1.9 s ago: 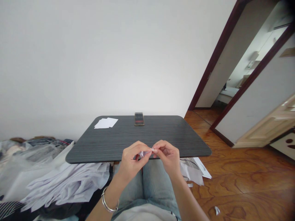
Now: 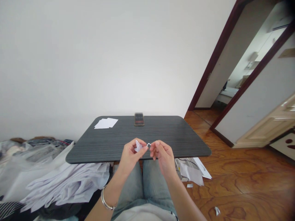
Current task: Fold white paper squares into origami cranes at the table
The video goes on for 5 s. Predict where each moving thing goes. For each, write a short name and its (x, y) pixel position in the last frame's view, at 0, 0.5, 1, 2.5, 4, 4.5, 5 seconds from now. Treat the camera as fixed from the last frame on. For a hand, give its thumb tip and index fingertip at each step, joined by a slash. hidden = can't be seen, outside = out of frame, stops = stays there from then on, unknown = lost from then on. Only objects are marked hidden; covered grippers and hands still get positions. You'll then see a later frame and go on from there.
folded white origami paper: (140, 147) (141, 149) (143, 151) (144, 156) stops
left hand: (149, 147)/(146, 147) (149, 149)/(147, 150) (149, 151)/(148, 150) (149, 158)/(152, 156) (150, 158)/(151, 154) (149, 158)/(152, 154) (149, 156)/(150, 153)
right hand: (156, 142)/(151, 147) (151, 145)/(151, 151) (155, 148)/(151, 152) (157, 154)/(155, 158) (154, 155)/(154, 157) (154, 157)/(155, 160) (153, 154)/(153, 155)

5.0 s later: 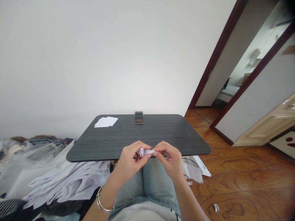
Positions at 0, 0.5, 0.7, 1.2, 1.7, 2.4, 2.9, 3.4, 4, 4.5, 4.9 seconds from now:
folded white origami paper: (145, 152) (146, 151) (147, 148) (147, 146) (148, 145) (150, 143) (146, 146) (146, 143) (147, 147) (149, 148) (150, 146)
left hand: (149, 154)/(151, 151) (149, 153)/(152, 149) (148, 152)/(148, 140) (148, 151)/(144, 144) (148, 150)/(148, 149) (148, 148)/(149, 148) (150, 150)/(150, 148) (148, 146)/(144, 141) (151, 151)/(149, 146) (151, 152)/(150, 143) (150, 151)/(147, 146)
right hand: (153, 152)/(153, 154) (153, 150)/(152, 151) (158, 145)/(157, 146) (155, 148)/(157, 142) (153, 147)/(155, 147) (151, 147)/(150, 147) (152, 145)/(150, 146) (151, 147)/(148, 145) (152, 148)/(150, 148) stops

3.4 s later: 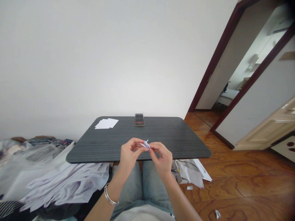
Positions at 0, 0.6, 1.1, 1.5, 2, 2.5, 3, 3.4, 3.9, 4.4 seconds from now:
folded white origami paper: (146, 145) (147, 149) (149, 150) (150, 148) (150, 151) (150, 156) (150, 159) (151, 157) (149, 148) (148, 149)
left hand: (148, 148)/(144, 143) (150, 153)/(149, 148) (151, 154)/(150, 145) (149, 153)/(147, 148) (146, 153)/(148, 154) (146, 158)/(147, 160) (147, 162)/(146, 163) (147, 160)/(147, 162) (148, 153)/(145, 152) (147, 152)/(145, 146)
right hand: (151, 149)/(148, 148) (152, 150)/(150, 151) (153, 152)/(152, 152) (153, 151)/(151, 151) (154, 153)/(152, 153) (152, 158)/(151, 160) (152, 161)/(151, 163) (154, 159)/(157, 157) (153, 153)/(157, 150) (155, 150)/(154, 146)

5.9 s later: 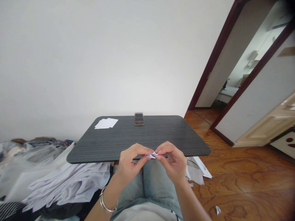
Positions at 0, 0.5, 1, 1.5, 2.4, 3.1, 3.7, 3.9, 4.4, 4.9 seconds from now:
left hand: (149, 157)/(152, 155) (150, 157)/(153, 156) (151, 160)/(152, 158) (151, 155)/(146, 153) (153, 153)/(148, 153) (152, 154)/(148, 153) (151, 154)/(149, 154) (150, 154)/(149, 153) (151, 157)/(151, 156) (151, 158)/(150, 157)
right hand: (157, 155)/(158, 156) (155, 157)/(155, 157) (154, 157)/(155, 159) (154, 153)/(155, 154) (156, 151)/(154, 152) (155, 152)/(155, 154) (155, 150)/(155, 155) (161, 147)/(157, 151) (156, 152)/(156, 158) (155, 155)/(156, 158)

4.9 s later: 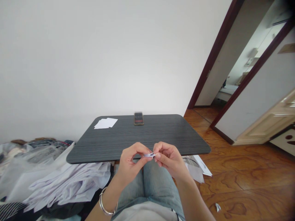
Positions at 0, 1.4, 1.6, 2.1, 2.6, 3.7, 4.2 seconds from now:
folded white origami paper: (149, 155) (150, 157) (150, 157) (150, 157) (151, 155) (148, 149) (148, 150)
left hand: (151, 157)/(150, 157) (150, 158)/(150, 158) (150, 157)/(150, 157) (150, 159)/(151, 159) (152, 158)/(151, 158) (151, 151)/(146, 151) (151, 152)/(146, 151)
right hand: (154, 155)/(156, 157) (156, 156)/(156, 158) (155, 159)/(155, 157) (154, 158)/(154, 159) (156, 153)/(156, 158) (154, 149)/(152, 150) (156, 150)/(153, 152)

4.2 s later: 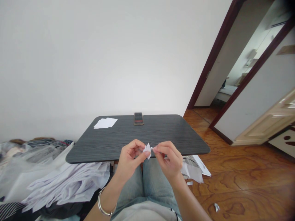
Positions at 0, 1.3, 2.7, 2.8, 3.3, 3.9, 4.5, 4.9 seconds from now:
folded white origami paper: (147, 150) (150, 161) (151, 163) (151, 163) (151, 163) (150, 162) stops
left hand: (150, 152)/(146, 151) (147, 159)/(150, 163) (149, 162)/(150, 165) (149, 162)/(150, 165) (149, 162)/(151, 165) (149, 160)/(150, 162) stops
right hand: (156, 150)/(152, 152) (153, 165)/(155, 164) (156, 167)/(156, 164) (156, 167)/(156, 164) (155, 166)/(155, 164) (154, 162)/(153, 163) (156, 161)/(154, 163) (157, 160)/(153, 163)

